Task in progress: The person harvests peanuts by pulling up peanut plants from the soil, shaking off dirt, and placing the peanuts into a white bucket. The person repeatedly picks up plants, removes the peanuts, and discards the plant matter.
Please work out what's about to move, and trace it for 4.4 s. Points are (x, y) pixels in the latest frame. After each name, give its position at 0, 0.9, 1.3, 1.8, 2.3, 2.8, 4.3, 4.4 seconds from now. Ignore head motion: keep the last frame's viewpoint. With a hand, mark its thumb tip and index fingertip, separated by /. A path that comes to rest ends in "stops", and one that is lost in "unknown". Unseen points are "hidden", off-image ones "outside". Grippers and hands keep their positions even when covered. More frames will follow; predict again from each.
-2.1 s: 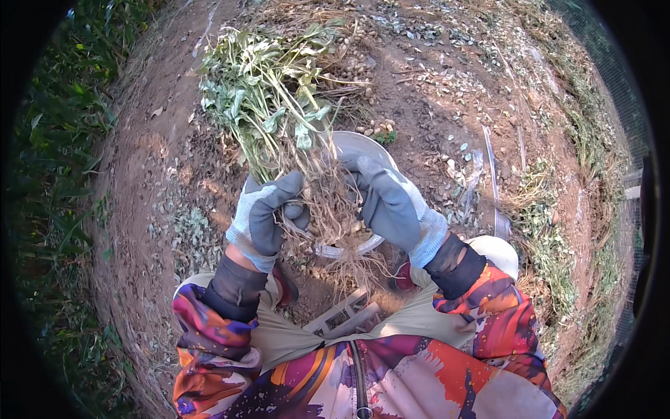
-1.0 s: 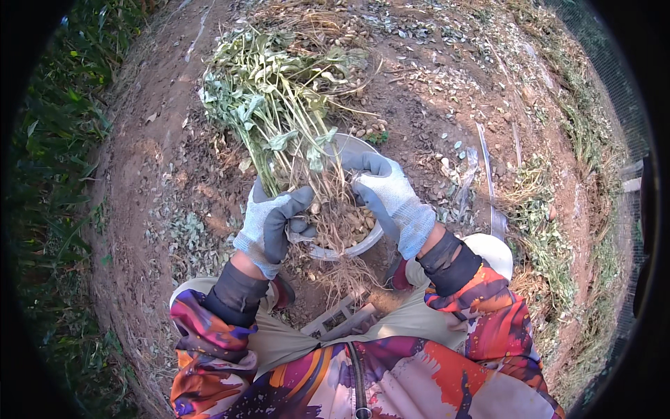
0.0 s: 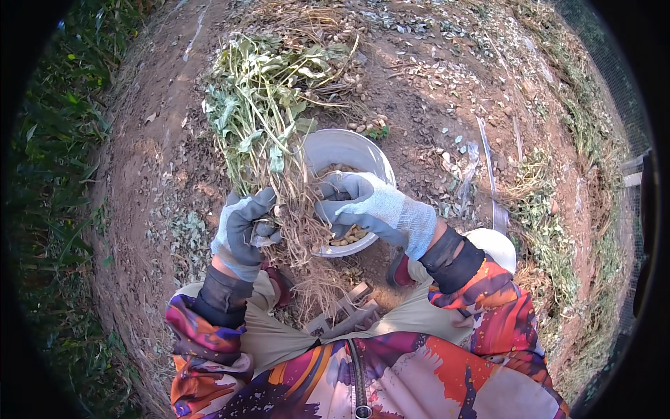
leafy green peanut plant: (270, 155) (264, 150) (261, 140) (265, 138) (273, 139) (250, 135) (285, 109) (276, 103)
left hand: (263, 194)/(276, 186) (291, 204)/(278, 174) (289, 206)/(271, 174) (308, 206)/(283, 167) (307, 207)/(281, 168) (277, 203)/(251, 164) (285, 158)/(307, 145) (271, 150)/(294, 137)
right hand: (325, 204)/(318, 203) (309, 214)/(301, 190) (309, 218)/(309, 188) (328, 206)/(325, 183) (338, 197)/(334, 184) (367, 176)/(356, 176) (345, 204)/(334, 185) (357, 189)/(340, 180)

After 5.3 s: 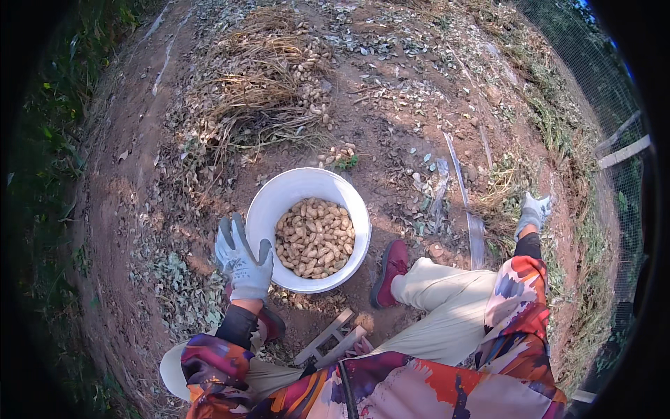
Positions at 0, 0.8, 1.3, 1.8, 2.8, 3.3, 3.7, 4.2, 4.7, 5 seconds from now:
dried peanut plant with pod cluster: hidden (275, 110) (275, 110) (266, 126) (258, 166) (258, 175) (268, 189) (241, 212) (214, 195) (196, 169)
left hand: (261, 246)/(232, 217) (264, 252)/(246, 228) (263, 257)/(245, 228) (273, 249)/(242, 218) (295, 180)/(304, 152) (278, 178)/(275, 160) (278, 188)/(280, 181) (253, 216)/(255, 197) (227, 199)/(227, 180) (208, 189)/(218, 165)
right hand: (519, 188)/(539, 188) (325, 160)/(345, 140) (322, 125)/(323, 108) (308, 122)/(309, 118) (313, 184)/(312, 154) (334, 191)/(328, 166) (342, 204)/(336, 180) (346, 186)/(344, 174) (352, 193)/(348, 170) (345, 189)/(348, 154)

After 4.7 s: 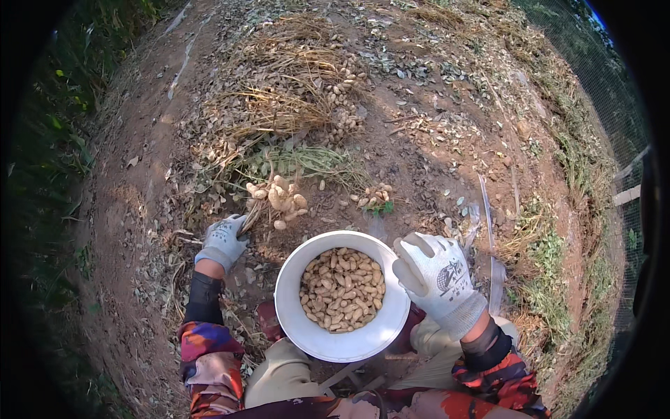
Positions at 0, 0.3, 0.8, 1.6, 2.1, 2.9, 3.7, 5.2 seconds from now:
dried peanut plant with pod cluster: (232, 233) (215, 218) (262, 258) (271, 283) (258, 289) (242, 286) (242, 293) (264, 303)
left hand: (248, 241)/(248, 220) (232, 252)/(243, 222) (279, 281)/(295, 252) (320, 306)/(327, 271) (312, 309)/(318, 272) (304, 298)/(295, 278) (308, 313)/(293, 296) (311, 323)/(316, 291)
right hand: (402, 271)/(400, 246) (402, 279)/(410, 238) (442, 262)/(407, 255) (421, 245)/(368, 262) (394, 332)/(352, 292) (385, 334)/(344, 279) (353, 338)/(329, 299) (370, 348)/(345, 293)

